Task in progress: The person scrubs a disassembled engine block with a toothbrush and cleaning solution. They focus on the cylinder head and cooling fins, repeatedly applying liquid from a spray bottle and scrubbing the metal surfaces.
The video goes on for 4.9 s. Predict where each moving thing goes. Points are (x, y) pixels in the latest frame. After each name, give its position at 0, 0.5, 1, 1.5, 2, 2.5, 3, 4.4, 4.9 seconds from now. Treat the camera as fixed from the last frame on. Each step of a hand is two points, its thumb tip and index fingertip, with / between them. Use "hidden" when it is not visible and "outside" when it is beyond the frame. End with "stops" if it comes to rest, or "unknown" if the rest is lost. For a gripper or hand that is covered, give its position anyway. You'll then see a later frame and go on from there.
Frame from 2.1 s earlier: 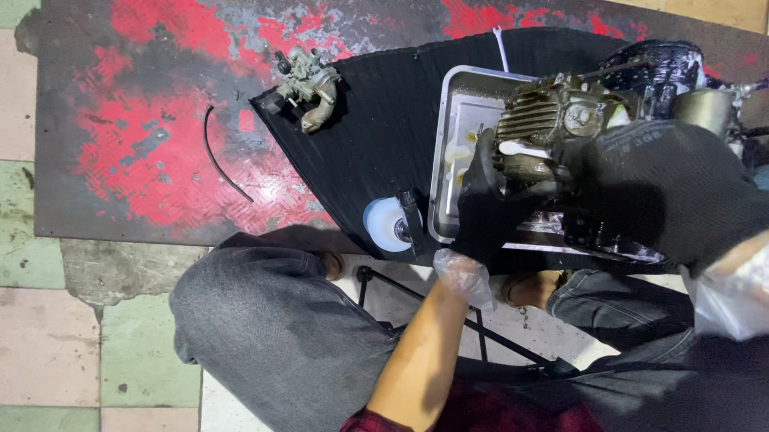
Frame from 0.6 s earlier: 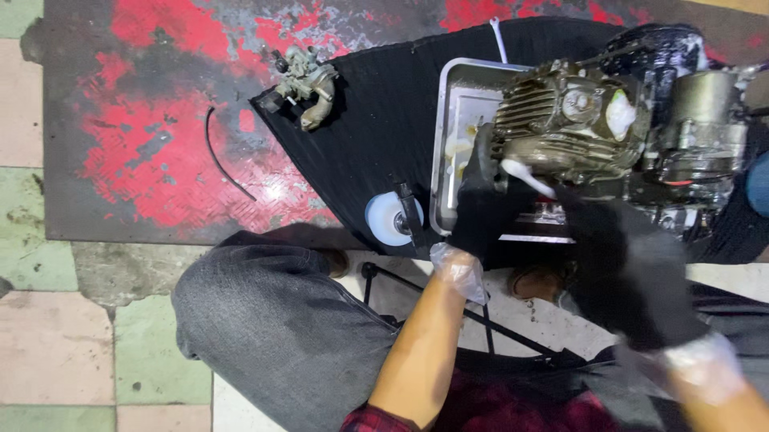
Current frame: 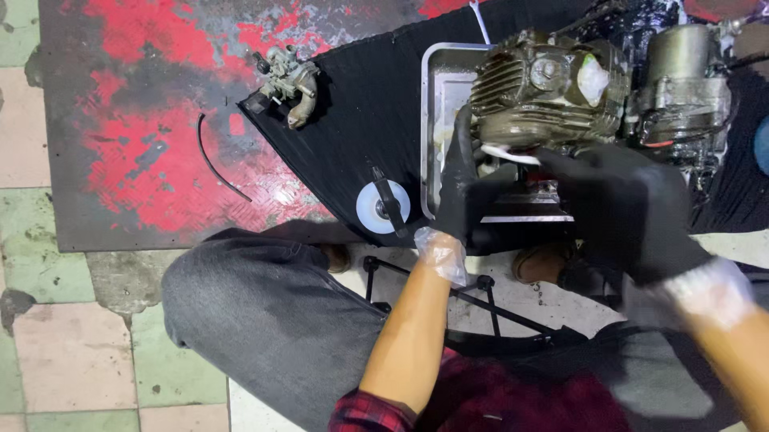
white and pink toothbrush: (531, 160) (578, 154) (576, 150) (566, 145) (615, 141) (602, 145) (647, 225) (488, 166) (486, 177)
left hand: (520, 169)/(469, 101) (497, 169)/(470, 102) (492, 167)/(467, 101) (514, 162)/(470, 97) (505, 156)/(463, 97) (503, 152)/(460, 97) (516, 159)/(463, 95) (560, 107)/(547, 39) (565, 105)/(548, 35)
right hand: (580, 191)/(557, 157) (606, 176)/(602, 153) (589, 162)/(591, 141) (574, 153)/(591, 146) (617, 151)/(638, 146) (619, 147)/(650, 138) (655, 253)/(651, 240) (480, 183)/(476, 178) (476, 189)/(475, 180)

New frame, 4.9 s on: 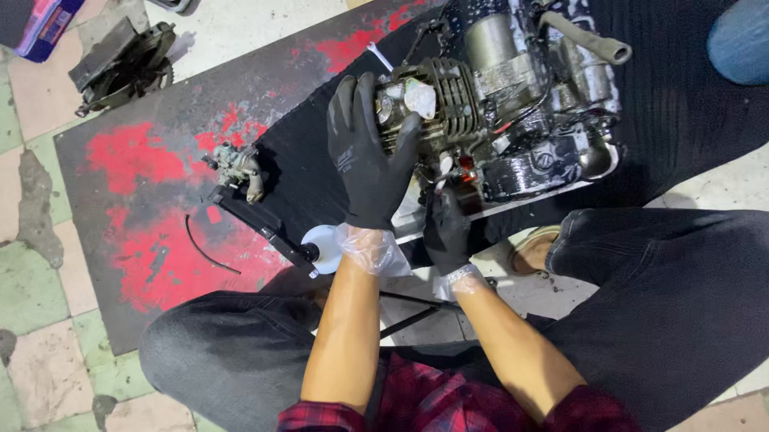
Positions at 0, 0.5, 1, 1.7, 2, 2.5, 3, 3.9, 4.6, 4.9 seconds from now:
white and pink toothbrush: (441, 182) (448, 170) (444, 180) (430, 184) (432, 175) (425, 181) (435, 179) (458, 229) (408, 184) (387, 182)
left hand: (416, 116)/(366, 76) (415, 118)/(367, 77) (415, 117)/(372, 76) (416, 117)/(369, 76) (416, 118)/(368, 75) (416, 119)/(369, 78) (417, 119)/(370, 77) (403, 199)/(394, 202) (403, 192)/(398, 180) (390, 193)/(384, 181)
right hand: (435, 197)/(433, 189) (442, 185)/(439, 186) (433, 191)/(426, 186) (423, 202)/(418, 195) (419, 193)/(415, 180) (417, 198)/(414, 186) (437, 193)/(430, 190) (454, 249)/(449, 256) (470, 189)/(457, 152) (467, 186)/(452, 153)

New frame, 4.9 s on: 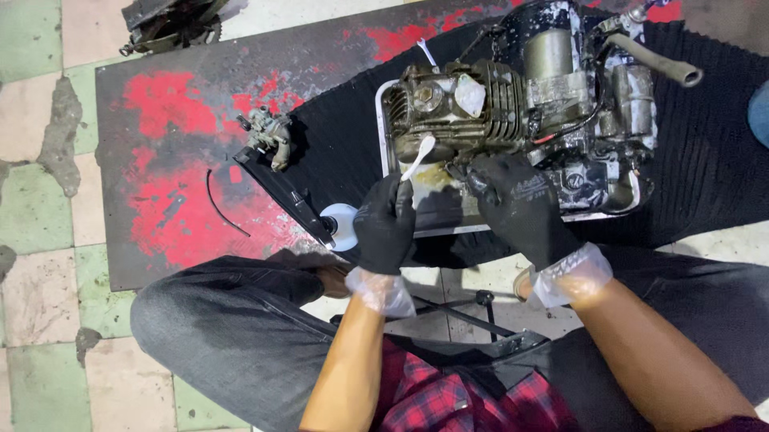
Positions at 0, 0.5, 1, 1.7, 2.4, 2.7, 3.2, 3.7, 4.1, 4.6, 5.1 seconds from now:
white and pink toothbrush: (407, 175) (399, 161) (434, 156) (437, 154) (426, 133) (414, 136) (368, 143) (374, 154) (368, 152) (380, 152) (376, 145)
left hand: (408, 187)/(404, 174) (403, 167)/(385, 160) (440, 163)/(412, 166) (442, 159)/(414, 167) (430, 141)/(402, 142) (414, 143)/(389, 144) (372, 148)/(355, 145) (374, 159)/(358, 160) (364, 157)/(330, 175) (371, 159)/(340, 167) (378, 148)/(348, 159)

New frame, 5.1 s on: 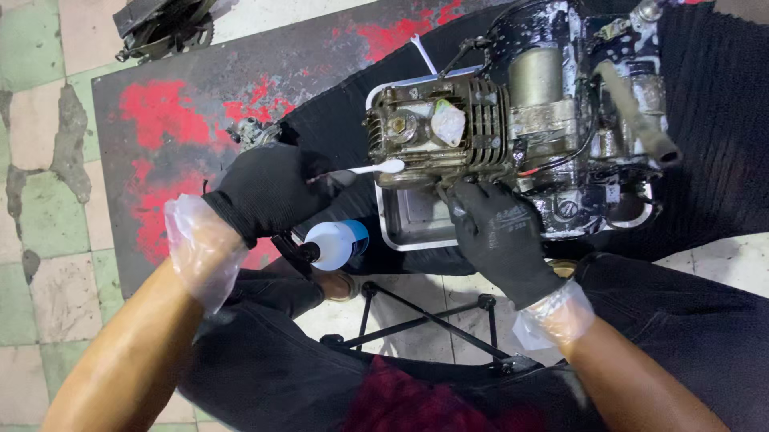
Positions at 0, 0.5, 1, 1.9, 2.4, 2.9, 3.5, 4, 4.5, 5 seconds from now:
white and pink toothbrush: (352, 172) (381, 182) (360, 176) (287, 146) (357, 202) (361, 199) (299, 175) (286, 164) (474, 228) (478, 200)
spray bottle with black trigger: (328, 245) (328, 245) (328, 245) (353, 238) (489, 287) (507, 299) (358, 237) (333, 223) (326, 203) (326, 203)
left hand: (352, 177)/(323, 186) (375, 191)/(345, 184) (361, 185)/(334, 180) (286, 156)/(278, 174) (359, 208)/(326, 211) (364, 206)/(334, 210) (294, 180)/(278, 193) (277, 184)/(283, 186) (424, 239)/(422, 219) (402, 196)/(382, 162)
right hand: (463, 216)/(456, 193) (464, 219)/(455, 189) (461, 215)/(451, 190) (359, 205)/(342, 212) (446, 266)/(458, 204) (473, 265)/(477, 216) (336, 241)/(337, 191) (318, 220)/(316, 185) (477, 268)/(475, 255) (495, 259)/(504, 224)

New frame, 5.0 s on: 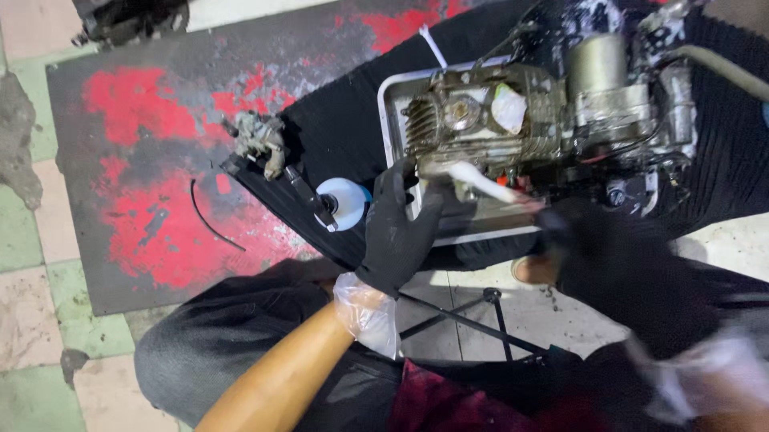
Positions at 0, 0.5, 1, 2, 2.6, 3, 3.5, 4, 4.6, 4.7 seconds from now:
white and pink toothbrush: (514, 197) (508, 177) (495, 194) (507, 184) (486, 184) (490, 184) (476, 167) (494, 169) (482, 159) (524, 151)
left hand: (436, 195)/(410, 160) (438, 196)/(407, 156) (454, 191)/(414, 162) (449, 188)/(413, 161) (447, 189)/(415, 161) (445, 190)/(408, 159) (449, 188)/(416, 156) stops
right hand: (536, 256)/(542, 220) (533, 190)/(543, 182) (559, 210)/(560, 199) (530, 215)/(540, 189) (529, 208)/(545, 198) (539, 208)/(552, 207) (524, 201)/(533, 191) (533, 205)/(527, 187) (548, 202)/(535, 183) (552, 199)/(540, 180)

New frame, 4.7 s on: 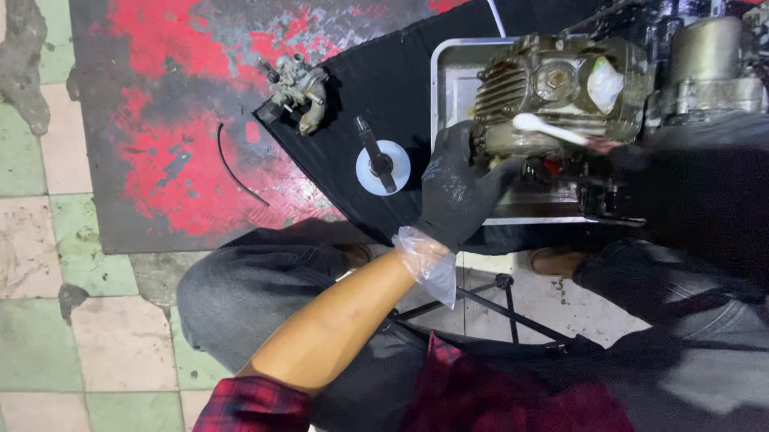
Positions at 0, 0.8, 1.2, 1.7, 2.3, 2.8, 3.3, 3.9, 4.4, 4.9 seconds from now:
white and pink toothbrush: (583, 140) (605, 147) (612, 165) (567, 183) (583, 203) (551, 204) (556, 201) (549, 206) (537, 204) (548, 210)
right hand: (606, 193)/(592, 173) (643, 187)/(643, 167) (649, 190)/(638, 188) (596, 233)/(595, 216) (584, 243)/(565, 254) (550, 249)/(541, 248) (563, 246)/(552, 254) (554, 249)/(552, 250) (548, 253)/(545, 246) (535, 248)/(535, 236)

